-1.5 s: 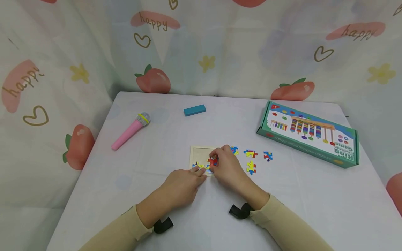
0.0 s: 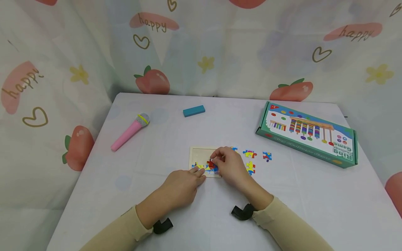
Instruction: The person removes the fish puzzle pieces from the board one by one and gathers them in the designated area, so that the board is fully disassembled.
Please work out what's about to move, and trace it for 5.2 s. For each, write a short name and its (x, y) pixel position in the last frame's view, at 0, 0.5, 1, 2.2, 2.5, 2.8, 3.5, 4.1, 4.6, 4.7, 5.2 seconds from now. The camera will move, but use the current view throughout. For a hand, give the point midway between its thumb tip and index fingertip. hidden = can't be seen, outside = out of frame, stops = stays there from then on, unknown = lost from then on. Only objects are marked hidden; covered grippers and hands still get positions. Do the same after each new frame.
red fish-face puzzle piece: (212, 164) (231, 164) (265, 169) (268, 170) stops
left hand: (209, 182) (208, 182) (208, 181) (207, 184) (207, 183) (208, 183) (197, 182) stops
right hand: (219, 159) (239, 160) (270, 166) (253, 165) (222, 163) (207, 160) (203, 165) (202, 169) (201, 168) (201, 169) (203, 165)

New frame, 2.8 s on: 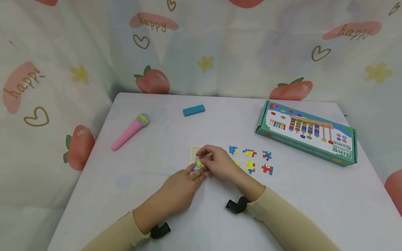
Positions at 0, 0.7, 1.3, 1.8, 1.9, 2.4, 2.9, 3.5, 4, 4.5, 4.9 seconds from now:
light blue corner puzzle piece: (197, 167) (196, 166) (196, 166) (196, 166) (196, 166) (196, 166) (198, 165) (226, 171) (233, 179) stops
left hand: (208, 182) (197, 181) stops
right hand: (207, 159) (203, 164) (202, 168) (201, 168) (201, 168) (203, 164) (205, 160) (233, 166) (240, 175) (238, 174) (216, 166)

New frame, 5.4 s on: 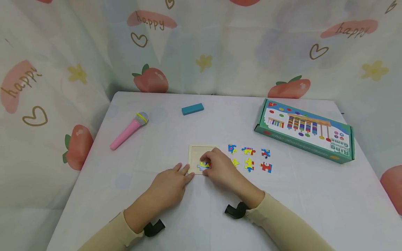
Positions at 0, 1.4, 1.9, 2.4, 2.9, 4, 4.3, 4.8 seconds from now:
yellow and blue edge puzzle piece: (203, 165) (215, 166) (247, 176) (249, 180) hidden hidden hidden hidden
right hand: (208, 167) (224, 163) (253, 173) (257, 177) (244, 171) (217, 168) (217, 168) (219, 164)

